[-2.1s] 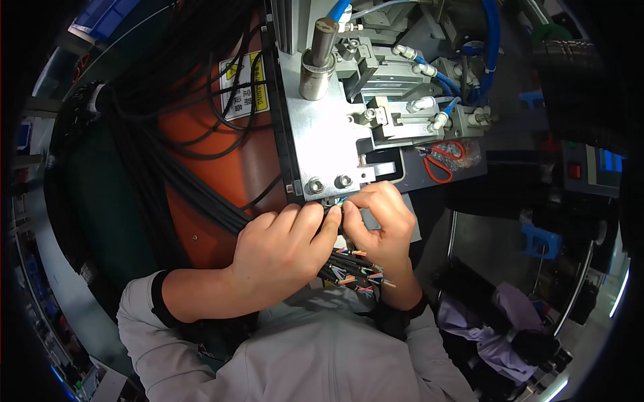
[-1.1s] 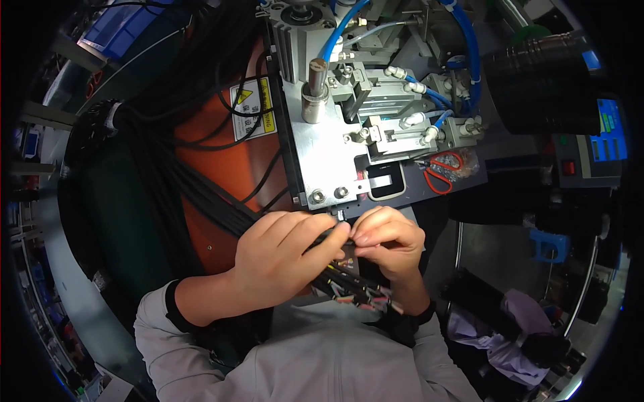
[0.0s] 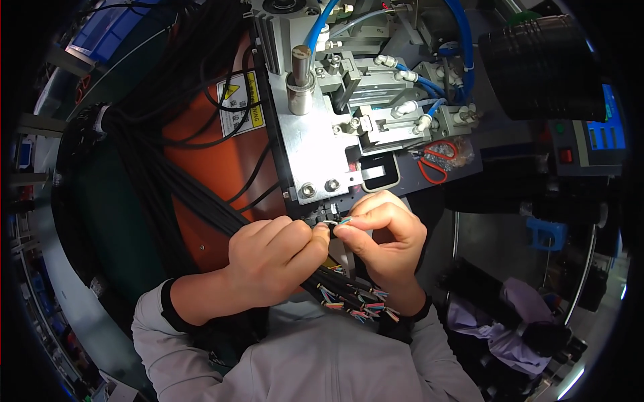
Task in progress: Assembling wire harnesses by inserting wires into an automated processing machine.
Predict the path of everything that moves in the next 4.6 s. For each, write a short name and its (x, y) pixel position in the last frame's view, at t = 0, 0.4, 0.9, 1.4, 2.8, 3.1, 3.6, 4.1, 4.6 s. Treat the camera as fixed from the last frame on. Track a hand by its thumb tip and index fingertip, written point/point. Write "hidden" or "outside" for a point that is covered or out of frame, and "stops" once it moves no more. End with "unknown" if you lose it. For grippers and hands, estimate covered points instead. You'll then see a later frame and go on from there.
bundle of black cables with colored wire ends: (196, 197) (194, 199) (193, 198) (197, 197) (198, 204) (195, 204) (187, 194) (182, 191) (194, 197)
left hand: (315, 245)/(320, 232) (313, 252)/(317, 234) (312, 246)/(322, 230) (316, 241)/(335, 220) (316, 234)/(324, 214) (315, 237)/(324, 216) (313, 235)/(324, 215) (316, 233)/(320, 222) (312, 229)/(319, 212)
right hand: (333, 230)/(348, 223) (337, 232)/(352, 226) (345, 226)/(352, 224) (351, 221)/(355, 218) (345, 208)/(349, 210) (344, 210)/(348, 213) (344, 203)/(349, 200) stops

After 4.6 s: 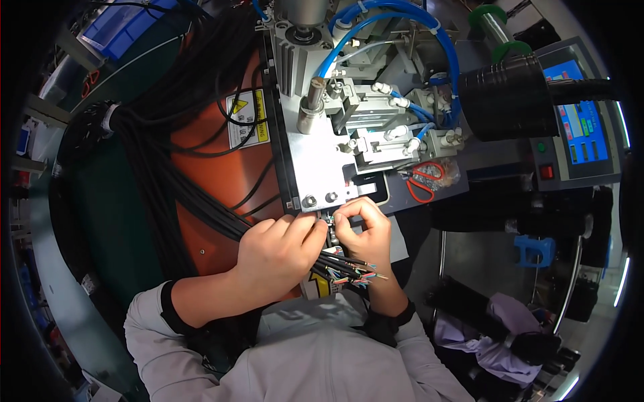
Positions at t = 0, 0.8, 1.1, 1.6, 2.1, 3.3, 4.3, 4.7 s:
left hand: (308, 240)/(315, 224) (300, 243)/(306, 230) (299, 243)/(304, 232) (309, 250)/(313, 233) (323, 256)/(320, 238) (312, 263)/(325, 233) (308, 242)/(316, 225) (294, 247)/(303, 227)
right hand: (335, 215)/(340, 214) (338, 217)/(344, 215) (334, 222)/(339, 219) (350, 266)/(359, 256) (328, 243)/(340, 230) (347, 242)/(351, 238) (334, 218)/(338, 218) (324, 249)/(330, 243)

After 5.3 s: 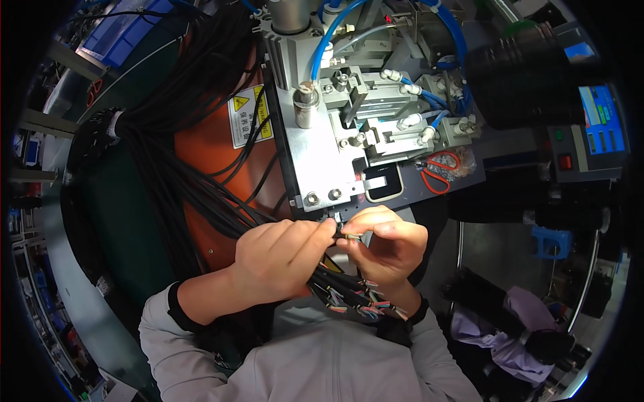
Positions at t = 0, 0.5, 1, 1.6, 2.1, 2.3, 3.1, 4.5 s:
left hand: (321, 242)/(329, 226) (322, 239)/(320, 233) (319, 248)/(332, 230) (318, 242)/(325, 223) (314, 236)/(327, 218) (305, 242)/(316, 227) (287, 240)/(296, 229) unknown
right hand: (332, 247)/(353, 237) (334, 230)/(346, 221) (353, 235)/(358, 232) (348, 216)/(352, 217) (342, 207)/(347, 210) (337, 211)/(339, 212) (471, 176)/(476, 171) (502, 102)/(522, 78)

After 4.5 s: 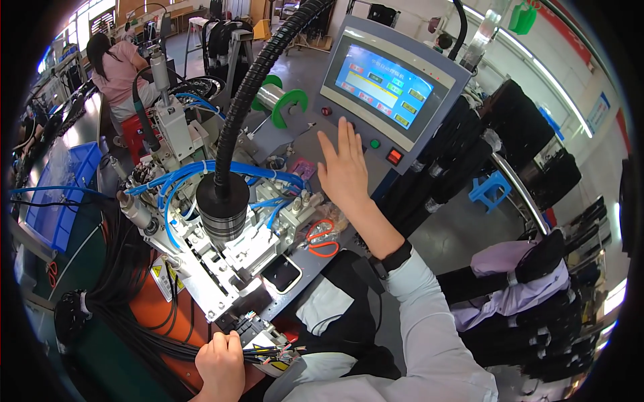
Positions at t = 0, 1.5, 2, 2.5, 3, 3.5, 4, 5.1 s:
bundle of black cables with colored wire ends: hidden (161, 339) (166, 338) (166, 332) (163, 337) (167, 335) (164, 340) (175, 348)
right hand: (324, 159)/(323, 129) (309, 274)/(308, 266) (292, 295)/(292, 286) (260, 349)/(251, 341) (260, 338)/(260, 327) (253, 343)/(254, 332) (254, 331)/(255, 318) (265, 330)/(269, 325)

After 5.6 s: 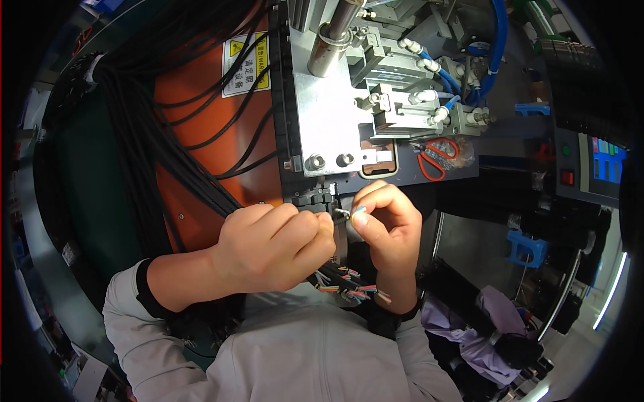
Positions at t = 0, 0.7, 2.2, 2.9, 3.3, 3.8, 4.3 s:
bundle of black cables with colored wire ends: (189, 178) (190, 184) (187, 140) (168, 148) (183, 156) (183, 162) (188, 176)
left hand: (307, 225)/(324, 220) (308, 213)/(326, 192) (311, 207)/(322, 189) (315, 224)/(323, 204) (321, 228)/(325, 208) (306, 219)/(329, 201) (308, 216)/(326, 195)
right hand: (348, 220)/(355, 214) (343, 188)/(348, 192) (339, 227)/(350, 225) (332, 206)/(352, 188) (334, 221)/(347, 208) (345, 212)/(358, 211) (342, 194)/(348, 193)

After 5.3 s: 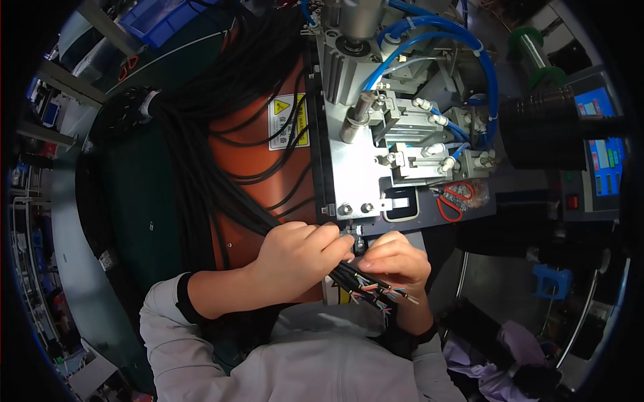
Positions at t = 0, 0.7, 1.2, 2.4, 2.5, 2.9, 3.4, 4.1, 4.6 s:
bundle of black cables with colored wire ends: (231, 198) (242, 199) (238, 201) (237, 207) (234, 208) (227, 213) (221, 201) stops
left hand: (339, 253)/(344, 239) (349, 263)/(355, 243) (351, 257)/(353, 244) (342, 270)/(360, 244) (340, 263)/(361, 243) (332, 253)/(345, 233) (331, 246)/(344, 231) (337, 257)/(347, 242) (343, 260)/(348, 245)
right hand: (362, 267)/(367, 256) (371, 263)/(380, 252) (371, 244)/(385, 233) (376, 247)/(384, 246) (375, 237)/(382, 238) (365, 229)/(370, 233) (358, 224)/(361, 221) (363, 267)/(369, 259) (352, 255)/(361, 244)

